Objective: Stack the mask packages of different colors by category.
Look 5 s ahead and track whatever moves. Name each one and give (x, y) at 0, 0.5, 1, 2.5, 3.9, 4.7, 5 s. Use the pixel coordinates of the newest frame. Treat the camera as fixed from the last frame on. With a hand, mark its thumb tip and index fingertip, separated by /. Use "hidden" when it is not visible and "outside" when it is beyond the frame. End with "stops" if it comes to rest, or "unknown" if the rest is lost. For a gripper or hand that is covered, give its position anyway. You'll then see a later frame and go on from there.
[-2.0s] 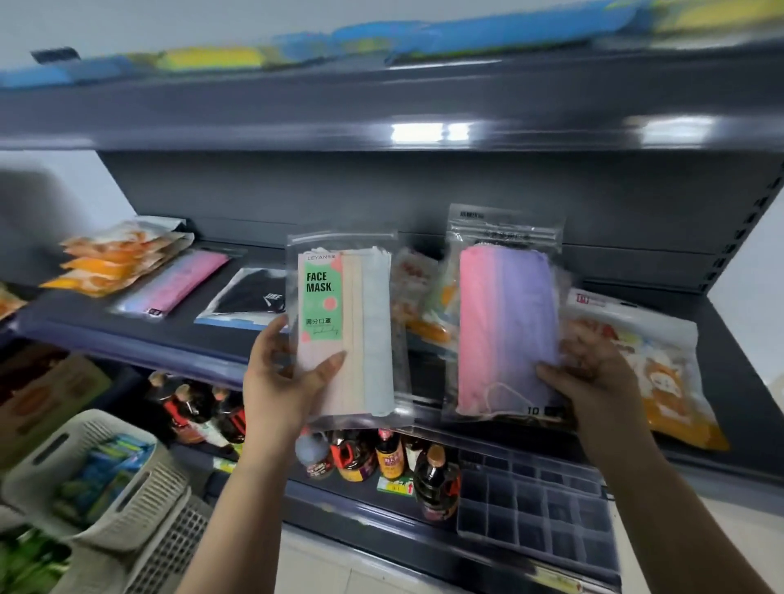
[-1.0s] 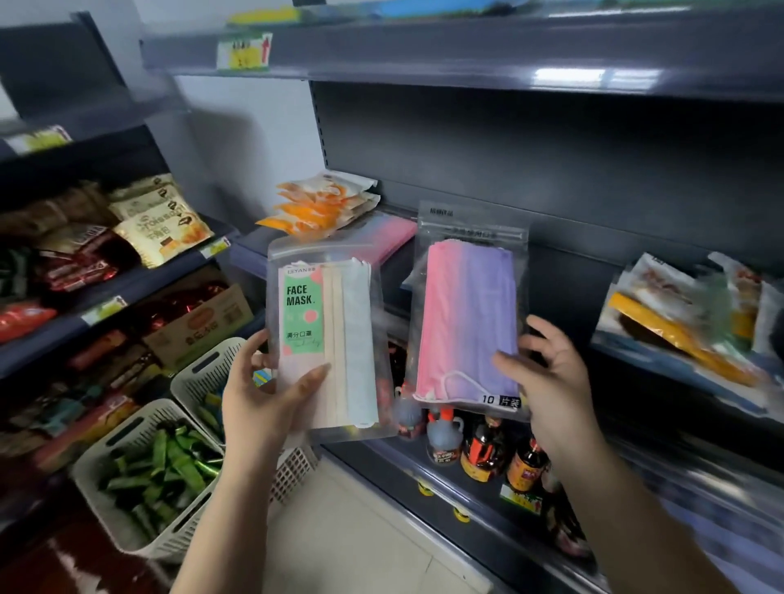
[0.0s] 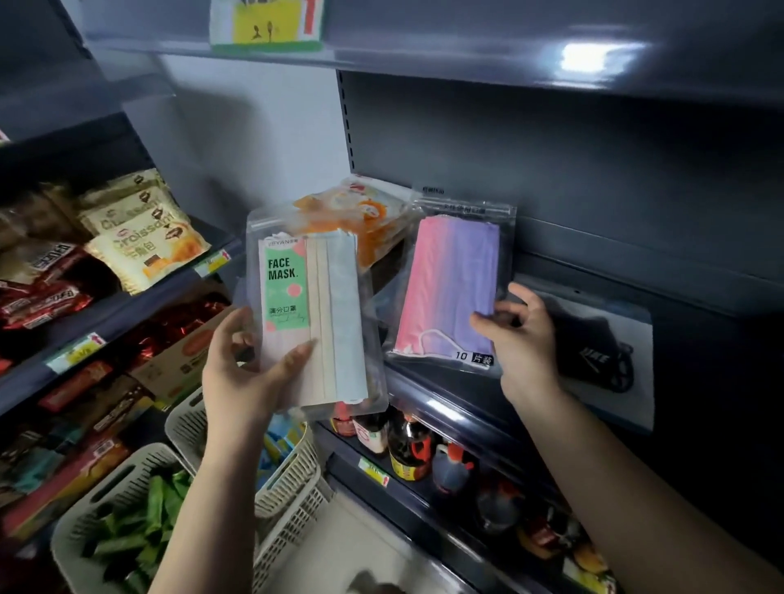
pastel multicolor face mask pack with green label: (315, 315) (320, 264) (392, 274) (653, 364) (662, 373) stops
pink and purple gradient mask pack: (450, 285) (430, 281) (452, 282) stops
left hand: (307, 344)/(250, 303) (297, 281)/(263, 241) (358, 285)/(337, 235) (639, 407)/(611, 353) outside outside outside
right hand: (472, 317)/(503, 284) (442, 299)/(486, 279) (510, 339)/(543, 300) (658, 422)/(703, 366) outside outside outside

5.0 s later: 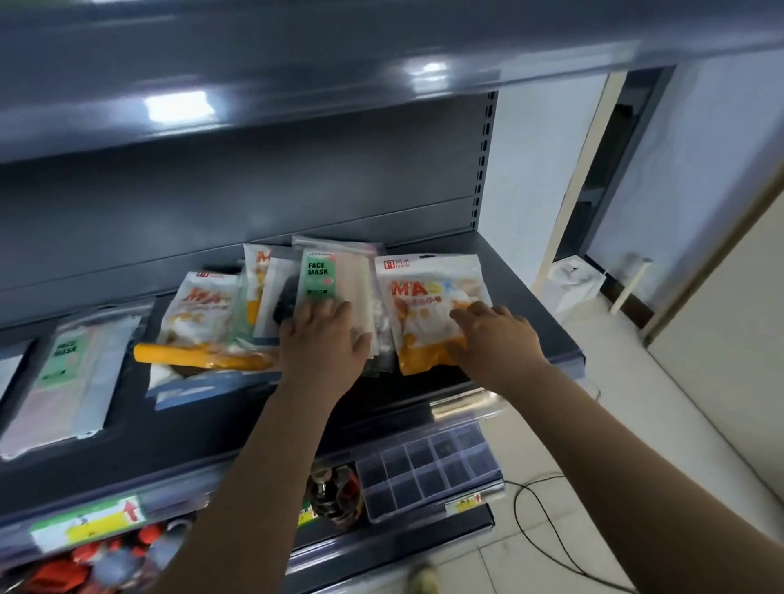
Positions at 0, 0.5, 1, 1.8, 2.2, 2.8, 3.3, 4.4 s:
beige face mask pack with green label: (339, 294) (343, 300) (353, 294) (324, 327) (261, 413) outside outside (63, 368)
orange and white cartoon mask pack: (432, 310) (436, 308) (442, 305) (450, 285) (405, 322) (170, 449) (68, 480) (136, 308)
left hand: (365, 327)/(347, 302) (358, 325)/(308, 280) (347, 327)/(288, 278) (341, 374)/(286, 354) (293, 465)/(191, 472) outside outside (24, 392)/outside
right hand: (444, 336)/(451, 311) (431, 323)/(466, 287) (456, 309)/(478, 278) (504, 279)/(492, 253) (461, 310)/(453, 267) (238, 428)/(224, 370) (124, 472)/(124, 404) (179, 315)/(166, 272)

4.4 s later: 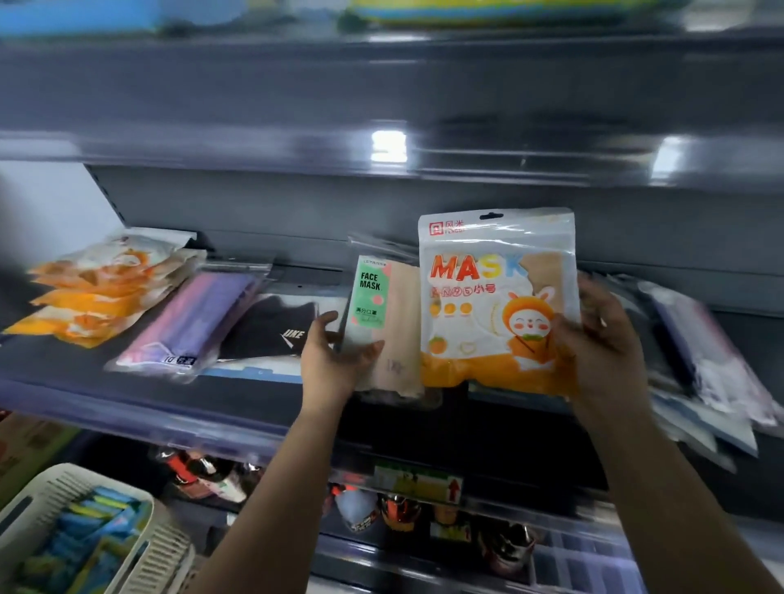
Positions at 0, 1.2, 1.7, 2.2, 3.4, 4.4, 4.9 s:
orange and white cartoon mask pack: (497, 301) (192, 365) (146, 326) (137, 304) (168, 235) (150, 251) (142, 252)
left hand: (381, 339)/(340, 311) (41, 444)/(13, 406) (10, 375)/outside outside (39, 233)/(46, 218) (49, 268)/(61, 231) (120, 303)/(145, 264)
right hand: (551, 325)/(565, 282) (149, 397)/(194, 335) (95, 374)/(130, 294) (61, 347)/(119, 278) (76, 252)/(136, 225) (58, 280)/(74, 236) (148, 333)/(183, 297)

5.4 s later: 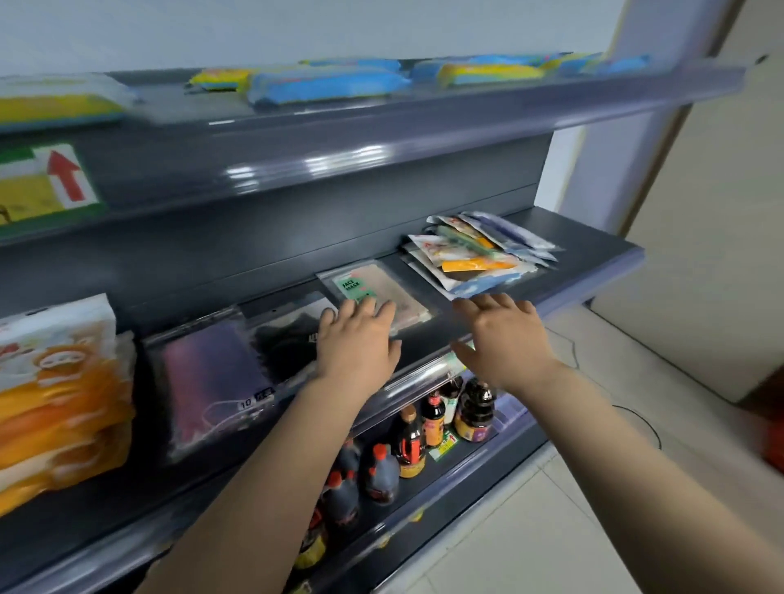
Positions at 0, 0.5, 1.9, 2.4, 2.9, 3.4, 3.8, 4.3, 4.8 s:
purple, white and pink mask pack: (512, 231) (512, 231) (512, 231) (512, 233) (516, 232) (552, 216) (568, 213) (574, 211) (557, 223)
black UKE mask pack: hidden hidden (497, 234) (497, 234) (497, 234) (509, 240) (511, 245) (512, 228) (506, 251)
left hand: (400, 331)/(393, 292) (520, 302)/(508, 266) (549, 239)/(531, 220) (542, 240)/(516, 227) (545, 240)/(520, 228) (522, 238)/(484, 222) (519, 249)/(479, 231) (527, 243)/(503, 233) (529, 273)/(507, 264)
right hand: (449, 339)/(453, 297) (561, 312)/(560, 273) (563, 246)/(552, 235) (541, 238)/(537, 236) (535, 237)/(532, 236) (566, 222)/(568, 213) (581, 221)/(584, 211) (591, 219)/(586, 210) (580, 229)/(568, 216)

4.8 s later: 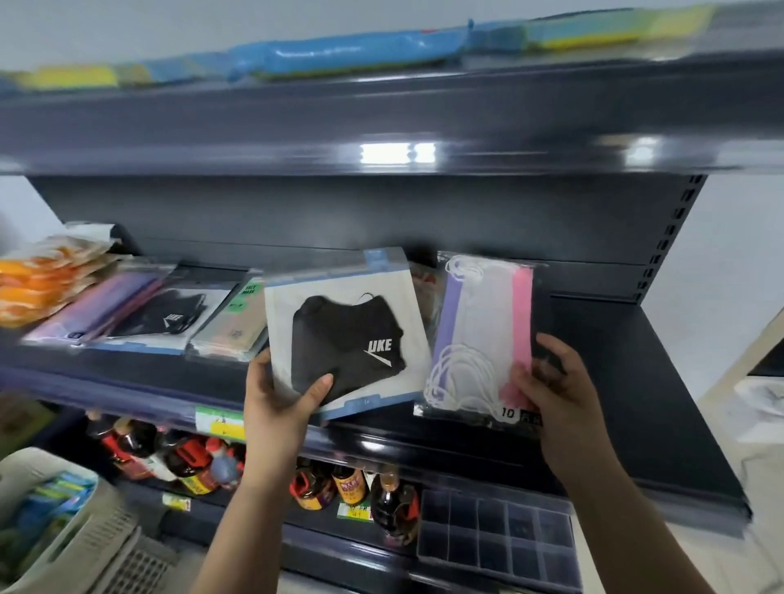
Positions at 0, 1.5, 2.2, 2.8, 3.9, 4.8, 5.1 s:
purple, white and pink mask pack: (483, 339) (92, 366) (125, 303) (127, 296) (103, 302) stops
black UKE mask pack: (348, 337) outside outside outside (130, 286) (195, 312) (183, 313)
left hand: (327, 382)/(296, 351) outside outside outside (50, 309)/(36, 266) (117, 325)/(120, 313) (110, 319)/(124, 299)
right hand: (511, 371)/(527, 339) (64, 387)/(99, 339) (99, 313)/(132, 278) (91, 300)/(130, 271) (103, 310)/(128, 277) (168, 321)/(208, 303) (155, 320)/(186, 295)

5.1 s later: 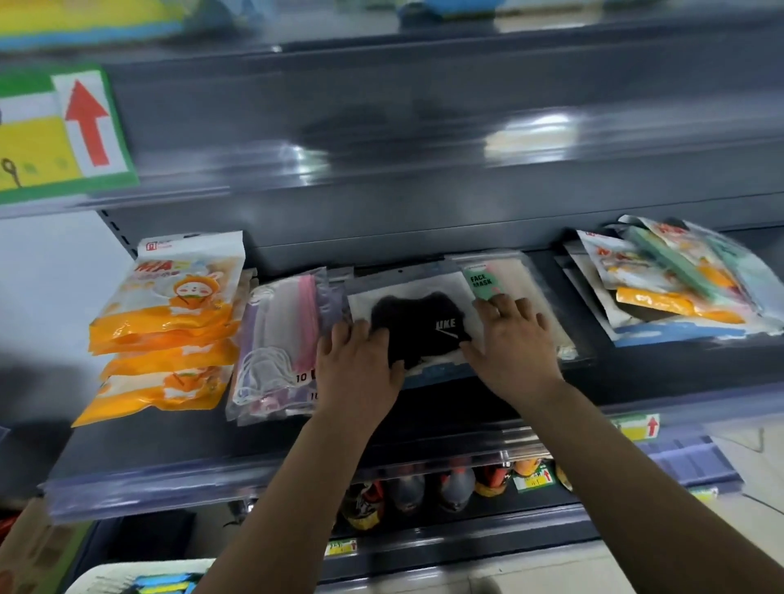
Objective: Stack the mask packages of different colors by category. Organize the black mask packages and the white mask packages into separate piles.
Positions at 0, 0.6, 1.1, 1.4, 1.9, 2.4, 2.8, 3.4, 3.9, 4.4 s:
white face mask pack with green label: (741, 267) (741, 267) (741, 267) (741, 267) (741, 267) (747, 286) (731, 283) (736, 280) (734, 259) outside
orange and white cartoon mask pack: (692, 255) (692, 255) (692, 255) (692, 255) (692, 255) (692, 255) (695, 251) (723, 248) (773, 228) outside
left hand: (404, 352)/(385, 324) (601, 364)/(596, 316) (779, 354)/(769, 298) outside outside (757, 285)/(722, 259) (747, 291)/(697, 251) (767, 284)/(722, 240) outside outside
right hand: (462, 339)/(476, 300) (631, 379)/(636, 337) outside outside outside (783, 302)/outside (783, 292)/(782, 265) outside/(779, 258) outside outside

